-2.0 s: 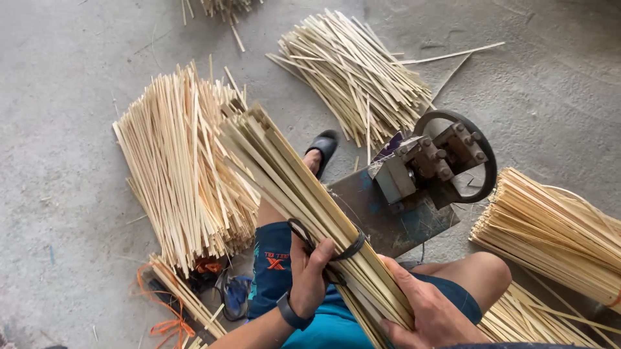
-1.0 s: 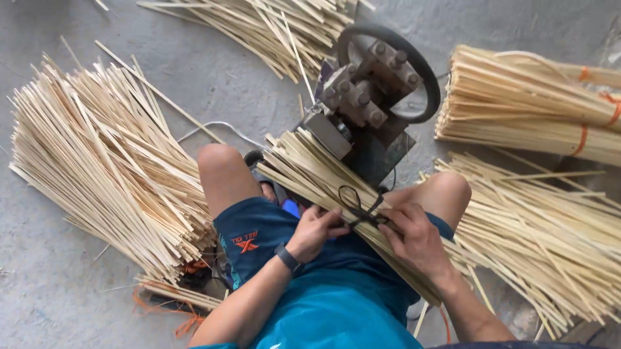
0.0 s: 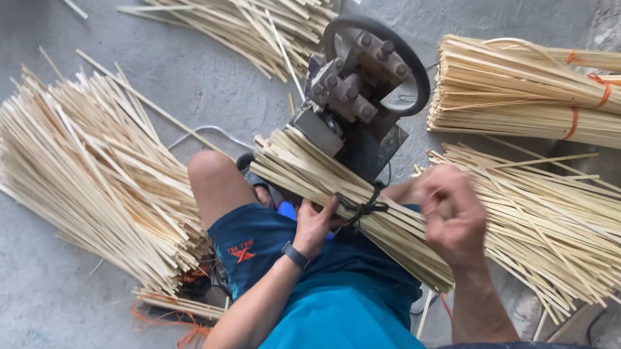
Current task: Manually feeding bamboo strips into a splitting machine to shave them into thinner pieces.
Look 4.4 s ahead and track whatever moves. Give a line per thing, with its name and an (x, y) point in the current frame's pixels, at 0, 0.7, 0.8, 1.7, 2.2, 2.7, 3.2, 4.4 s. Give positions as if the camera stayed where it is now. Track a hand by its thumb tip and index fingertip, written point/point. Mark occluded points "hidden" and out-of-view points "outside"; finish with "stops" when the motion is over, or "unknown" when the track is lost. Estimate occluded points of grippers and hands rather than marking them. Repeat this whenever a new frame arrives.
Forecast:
bundle of greenish bamboo strips: (354, 204) (358, 201) (360, 200) (366, 211) (370, 226) (370, 226) (355, 235) (369, 240)
black tie band: (365, 207) (363, 206) (361, 205) (365, 213) (543, 265) hidden hidden hidden
left hand: (334, 193)/(332, 189) (345, 209)/(343, 206) (306, 195)/(303, 202) (331, 180)/(341, 188) (339, 176)/(331, 171) (321, 189)/(326, 184) (329, 213)/(343, 209) (274, 59)/(274, 57)
right hand: (419, 188)/(422, 180) (370, 214)/(374, 192) (374, 214)/(380, 191) (372, 225)/(380, 217) (523, 255)/(535, 239) unknown

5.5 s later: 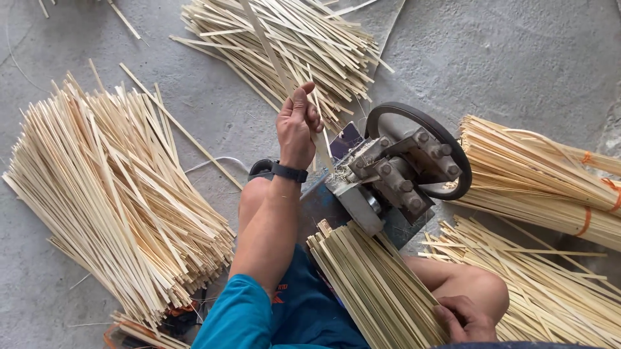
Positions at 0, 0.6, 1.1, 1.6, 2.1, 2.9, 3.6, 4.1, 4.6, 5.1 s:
bunch of shaved bamboo strips: hidden (297, 79) (314, 86) (301, 78) (289, 75) (311, 84) (279, 73) (294, 85) (299, 81) (200, 110)
bamboo strip: hidden (449, 265) (417, 219) (309, 87) hidden hidden hidden hidden hidden hidden
bamboo strip: hidden hidden hidden hidden (455, 263) (309, 79) hidden hidden hidden hidden
bamboo strip: hidden hidden hidden hidden hidden hidden (452, 261) (432, 232) (332, 113) hidden
left hand: (297, 93)/(312, 86) (310, 93)/(322, 91) (335, 104)/(337, 107) (317, 93)/(334, 97) (294, 84)/(315, 85) (324, 95)/(337, 100) (284, 81)/(303, 79) (321, 104)/(316, 109) (332, 92)/(323, 98) (242, 150)/(246, 145)
right hand: (439, 309)/(438, 302) (470, 294)/(475, 285) (446, 265)/(455, 254) (439, 305)/(441, 302) (479, 296)/(480, 284) (419, 302)/(421, 298) (474, 290)/(482, 279) (447, 260)/(455, 248) (451, 271)/(459, 261) (335, 255)/(345, 222)

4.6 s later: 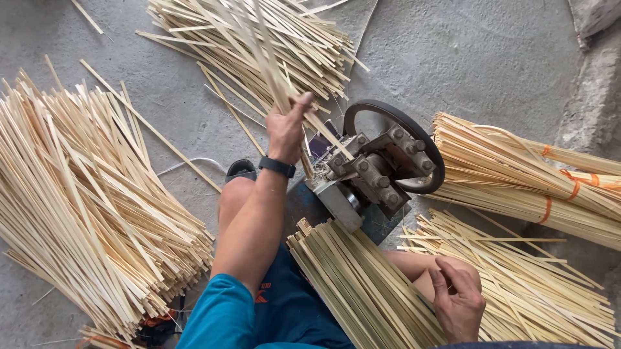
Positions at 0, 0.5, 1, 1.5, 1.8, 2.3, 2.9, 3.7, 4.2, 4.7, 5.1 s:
bunch of shaved bamboo strips: (278, 87) (176, 118) (154, 140) (161, 148) (168, 118) (197, 97) (271, 101) (283, 99) (263, 93) (275, 99) (240, 89)
bamboo strip: hidden hidden hidden hidden hidden hidden (424, 251) (320, 136) hidden hidden hidden
bamboo strip: hidden hidden hidden hidden hidden hidden hidden (412, 281) (405, 241) (297, 113) hidden
left hand: (312, 98)/(303, 103) (221, 158)/(226, 153) (204, 184)/(212, 172) (210, 188)/(212, 172) (197, 138)/(207, 140) (223, 109)/(225, 118) (293, 120)/(293, 125) (299, 109)/(309, 115) (288, 107)/(295, 109) (295, 107)/(306, 115) (258, 98)/(275, 101)
right hand: (430, 270)/(437, 260) (320, 262)/(329, 228) (269, 268)/(271, 272) (272, 278)/(274, 282) (346, 269)/(345, 261) (407, 288)/(407, 283) (443, 276)/(447, 267) (422, 298)/(420, 290) (414, 263)/(416, 250) (408, 298)/(405, 292) (427, 273)/(429, 264)

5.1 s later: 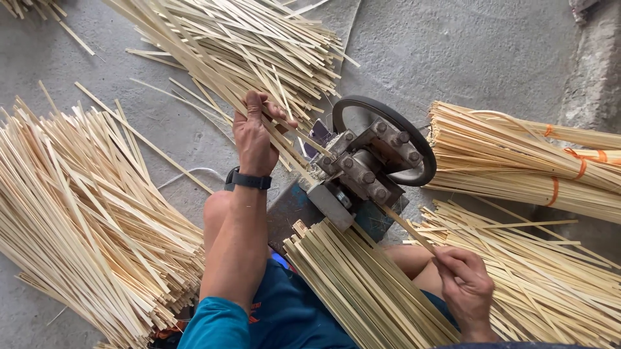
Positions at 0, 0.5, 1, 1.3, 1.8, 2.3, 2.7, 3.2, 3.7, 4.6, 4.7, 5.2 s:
bunch of shaved bamboo strips: (228, 87) (259, 94) (267, 92) (235, 91) (255, 92) (267, 93) (268, 96) (236, 91) (272, 92) (266, 90) (269, 92) (250, 85)
bamboo strip: hidden (405, 231) (295, 114) hidden hidden hidden hidden hidden hidden hidden hidden hidden
bamboo strip: hidden hidden hidden (424, 264) (429, 243) (410, 237) (269, 88) hidden hidden hidden hidden hidden
bamboo strip: hidden hidden hidden hidden hidden hidden hidden (429, 252) (285, 105) hidden hidden hidden
bamboo strip: hidden hidden hidden hidden hidden hidden hidden hidden hidden (398, 223) (387, 211) (282, 114)
left hand: (247, 95)/(265, 97) (281, 104)/(287, 107) (284, 99)/(298, 103) (253, 91)/(270, 93) (278, 96)/(283, 107) (297, 107)/(298, 110) (287, 100)/(296, 112) (252, 94)/(267, 102) (289, 103)/(298, 115) (291, 105)/(295, 113) (290, 103)/(298, 115) (265, 96)/(279, 104)
right hand: (434, 258)/(435, 249) (419, 253)/(419, 238) (417, 289)/(415, 284) (436, 291)/(437, 281) (447, 264)/(452, 259) (420, 256)/(422, 243) (416, 284)/(418, 273) (433, 263)/(437, 257) (409, 290)/(410, 282) (419, 253)/(427, 241) (416, 269)/(425, 251) (407, 289)/(407, 282)

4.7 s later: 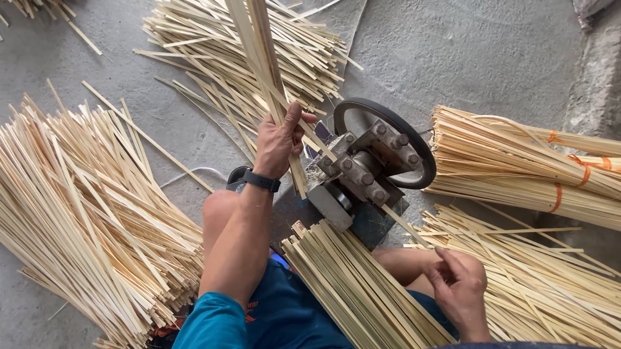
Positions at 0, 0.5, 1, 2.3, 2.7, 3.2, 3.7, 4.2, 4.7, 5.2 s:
bunch of shaved bamboo strips: (274, 95) (255, 88) (254, 86) (268, 91) (229, 83) (271, 91) (238, 83) (267, 90) (276, 92) (245, 81)
bamboo strip: (390, 212) (287, 116) hidden hidden hidden hidden hidden hidden hidden hidden
bamboo strip: hidden (395, 278) (422, 268) (282, 108) hidden hidden hidden hidden hidden hidden
bamboo strip: hidden hidden hidden (401, 275) (424, 243) (306, 130) hidden hidden hidden hidden
bamboo strip: hidden hidden hidden hidden hidden hidden hidden (414, 239) (279, 99) hidden
bamboo strip: hidden hidden hidden hidden hidden hidden hidden (417, 273) (403, 275) (416, 238)
left hand: (294, 106)/(302, 117) (269, 99)/(284, 106) (269, 99)/(282, 104) (285, 104)/(298, 111) (250, 95)/(267, 104) (290, 104)/(298, 113) (254, 94)/(271, 99) (289, 106)/(293, 109) (292, 104)/(299, 112) (264, 95)/(276, 105)
right hand: (420, 271)/(429, 254) (411, 291)/(411, 284) (440, 287)/(435, 279) (413, 290)/(411, 286) (437, 264)/(440, 255) (403, 291)/(403, 282) (417, 294)/(412, 290) (428, 261)/(428, 250) (419, 289)/(414, 281) (423, 256)/(424, 245)

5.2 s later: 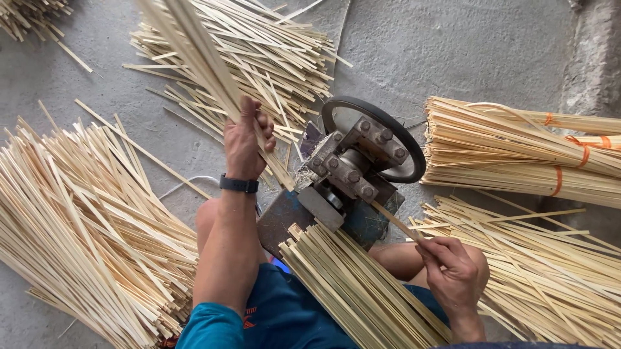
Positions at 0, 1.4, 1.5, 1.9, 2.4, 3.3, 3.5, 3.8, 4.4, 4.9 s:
bunch of shaved bamboo strips: (223, 89) (239, 97) (249, 100) (259, 99) (182, 97) (253, 99) (255, 102) (245, 98) (232, 102) (241, 103)
bamboo strip: hidden (404, 230) (394, 223) (259, 99) hidden hidden hidden hidden hidden hidden
bamboo strip: hidden hidden hidden hidden (425, 262) (395, 220) (294, 139) (240, 92) hidden hidden
bamboo strip: hidden hidden hidden hidden hidden hidden hidden hidden (425, 244) (390, 220)
left hand: (243, 102)/(258, 110) (268, 113)/(273, 110) (277, 117)/(279, 114) (281, 111)/(287, 116) (204, 100)/(224, 103) (281, 118)/(287, 117) (279, 113)/(287, 117) (265, 109)/(274, 114) (256, 110)/(263, 109) (271, 115)/(275, 115)
right hand: (419, 250)/(419, 239) (417, 245)/(421, 237) (411, 244)/(413, 230) (405, 287)/(405, 277) (438, 280)/(437, 270) (416, 252)/(422, 235) (414, 287)/(419, 276) (431, 287)/(429, 279) (453, 268)/(458, 262) (420, 254)/(427, 238)

